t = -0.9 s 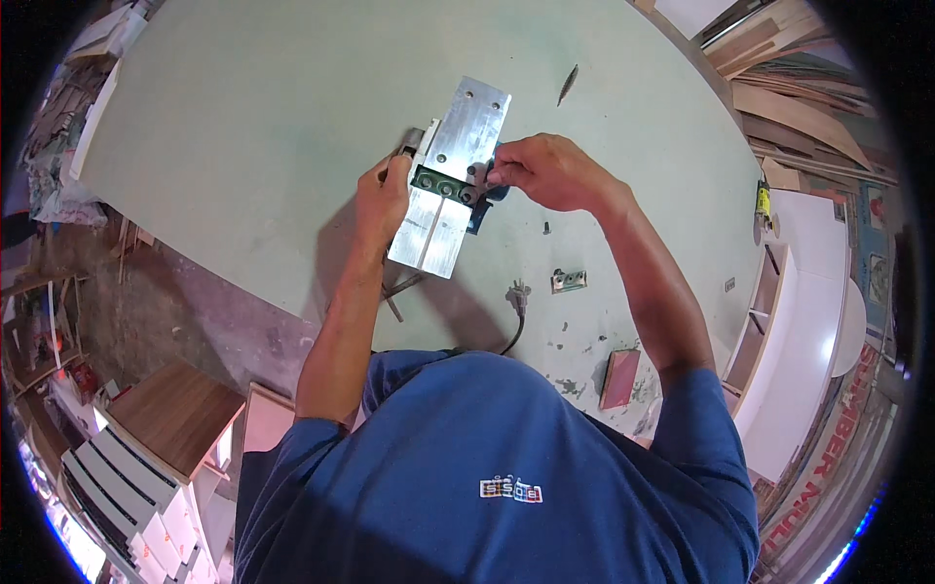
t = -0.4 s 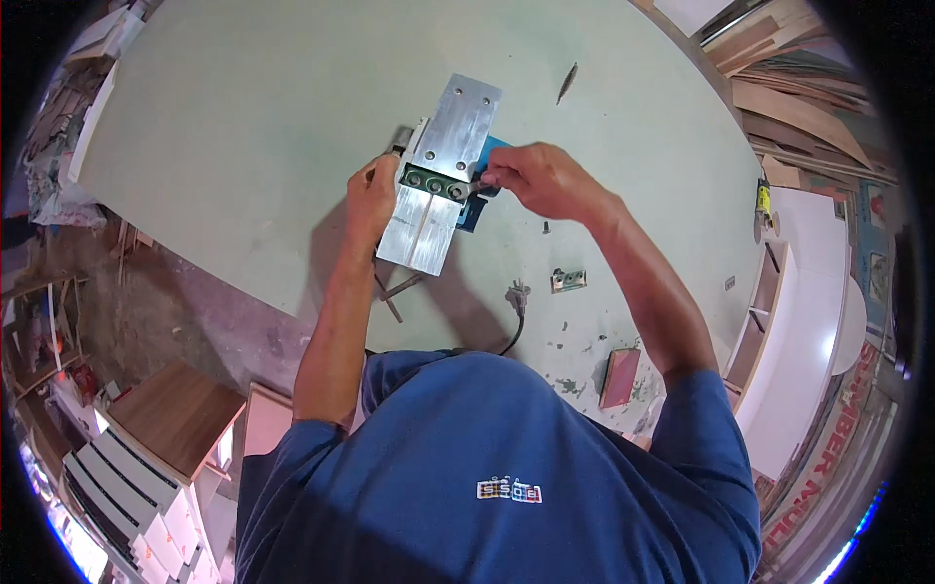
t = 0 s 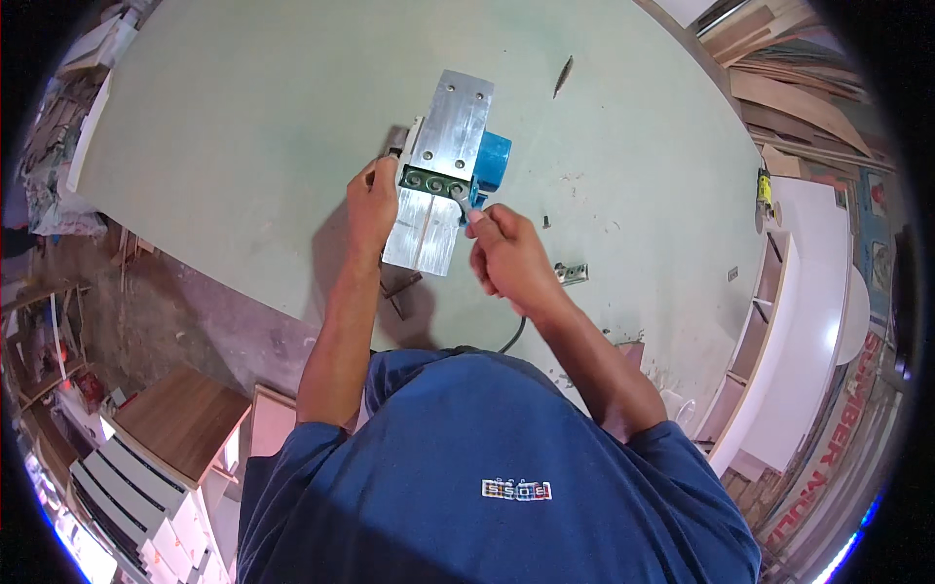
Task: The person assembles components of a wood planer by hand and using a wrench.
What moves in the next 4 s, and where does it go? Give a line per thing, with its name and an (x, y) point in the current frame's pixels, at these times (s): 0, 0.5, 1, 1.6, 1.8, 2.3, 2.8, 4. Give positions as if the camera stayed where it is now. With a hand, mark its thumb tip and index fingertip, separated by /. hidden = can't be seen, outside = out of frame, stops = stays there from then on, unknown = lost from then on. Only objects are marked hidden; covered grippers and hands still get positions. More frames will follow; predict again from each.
small metal wrench: (467, 213) (502, 181) (486, 176) (477, 173) (485, 190) (466, 220) (491, 180) (489, 207)
left hand: (387, 158)/(392, 180) (395, 155)/(406, 173) (397, 153)/(410, 162) (396, 152)/(409, 167) (393, 155)/(403, 174) (395, 151)/(407, 164) (398, 152)/(410, 160) (398, 151)/(409, 156)
right hand: (474, 210)/(470, 236) (517, 193)/(515, 194) (496, 169)/(508, 170) (487, 174)/(494, 174) (491, 186)/(503, 195) (476, 212)/(465, 237) (503, 171)/(505, 185) (496, 205)/(494, 226)

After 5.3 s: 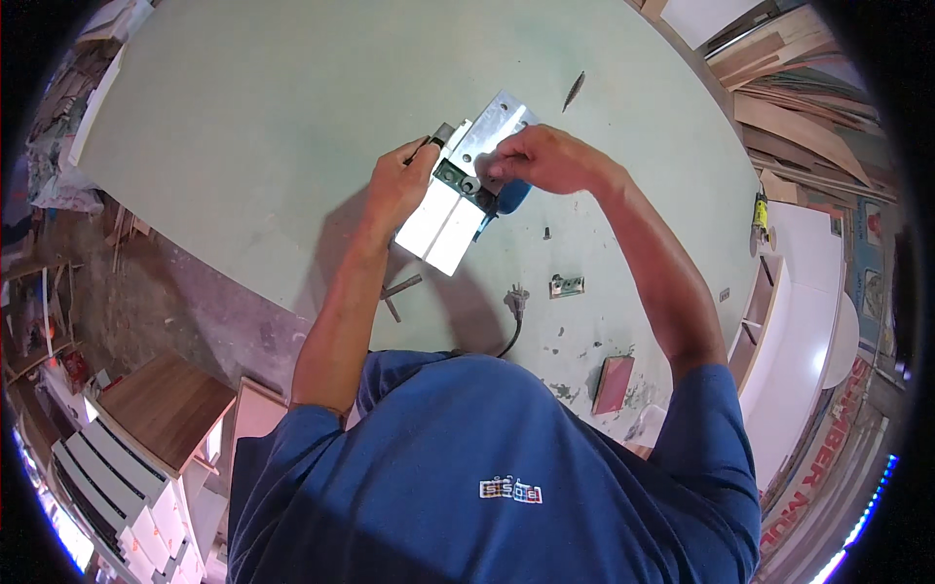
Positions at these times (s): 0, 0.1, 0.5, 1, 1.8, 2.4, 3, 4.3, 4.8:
blue electric wood planer with silver sole: (460, 185) (460, 187) (462, 186) (464, 190) (457, 186) (463, 188) (461, 191) (494, 182) (512, 202)
small metal wrench: (489, 175) (493, 181) (496, 195) (483, 163) (473, 176) (477, 162) (466, 160) (598, 204) (560, 280)
left hand: (432, 149)/(435, 148) (431, 149)/(432, 147) (434, 150)/(427, 143) (440, 147)/(430, 144) (428, 149)/(429, 143) (440, 149)/(435, 147) (440, 146)/(441, 147) (469, 160)/(450, 153) (509, 187)/(465, 158)
right hand: (493, 173)/(506, 178) (494, 180)/(510, 194) (503, 194)/(514, 216) (491, 161)/(502, 158) (476, 173)/(494, 172) (493, 155)/(507, 155) (478, 152)/(486, 148) (605, 209)/(594, 223) (568, 289)/(555, 297)

